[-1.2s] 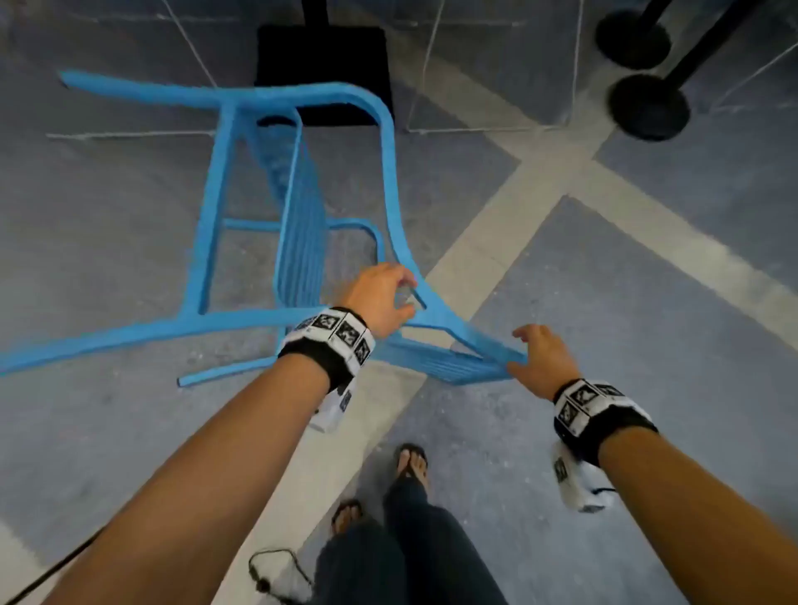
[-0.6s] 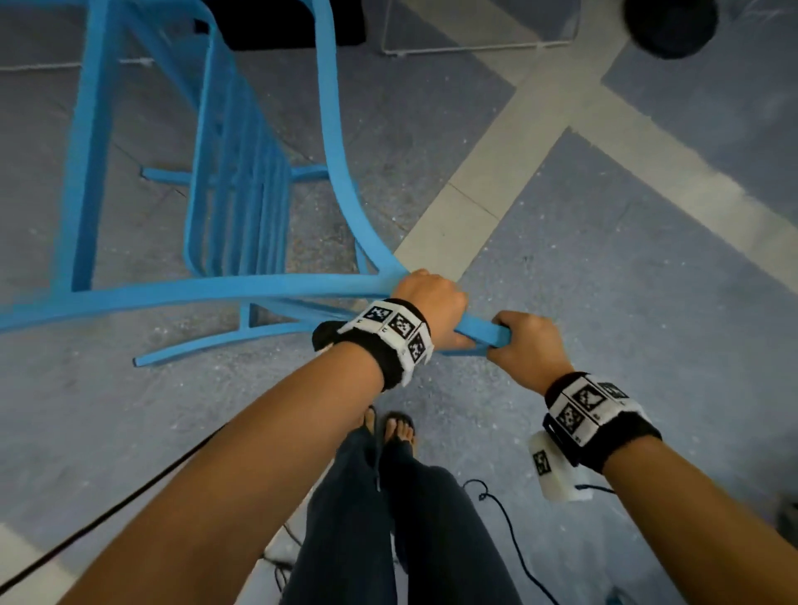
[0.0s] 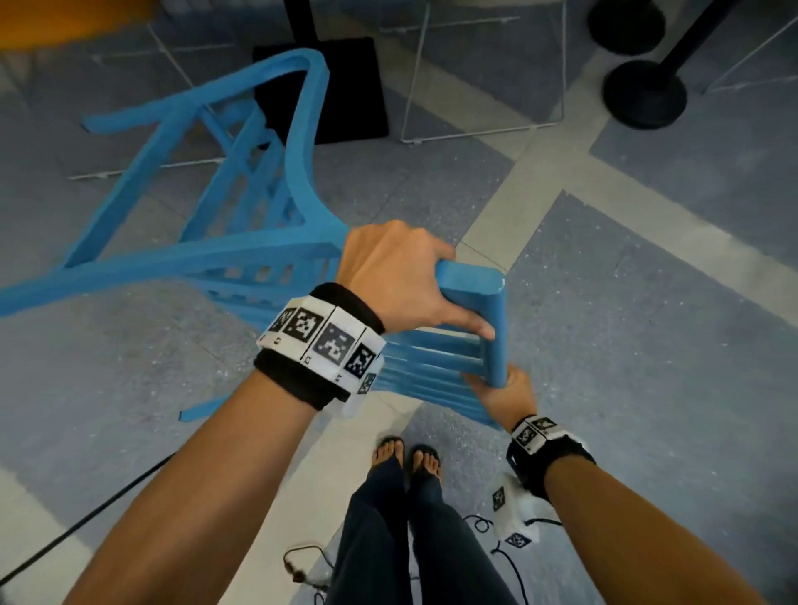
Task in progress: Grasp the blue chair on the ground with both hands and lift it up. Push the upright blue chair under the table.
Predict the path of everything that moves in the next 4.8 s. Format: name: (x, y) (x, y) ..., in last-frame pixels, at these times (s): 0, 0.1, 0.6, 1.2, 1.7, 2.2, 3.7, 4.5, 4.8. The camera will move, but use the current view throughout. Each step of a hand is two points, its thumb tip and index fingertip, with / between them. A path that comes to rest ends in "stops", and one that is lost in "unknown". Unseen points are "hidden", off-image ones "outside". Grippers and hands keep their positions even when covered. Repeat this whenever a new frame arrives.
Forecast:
blue slatted armchair: (274, 250) (269, 251) (287, 329) (207, 439) (209, 493) (199, 510) (199, 19) (192, 18) (206, 7)
left hand: (499, 331)/(423, 292) (507, 323)/(418, 287) (103, 271)/(195, 298) outside/(20, 574) outside outside (78, 50)/(92, 98) (87, 61)/(95, 114) (93, 40)/(100, 90)
right hand: (463, 379)/(474, 376) (470, 372)/(482, 371) (545, 292)/(567, 293) (315, 537)/(349, 518) outside/(310, 593) (436, 525)/(459, 530) (330, 19)/(344, 55) (347, 35)/(370, 82) (360, 17)/(377, 52)

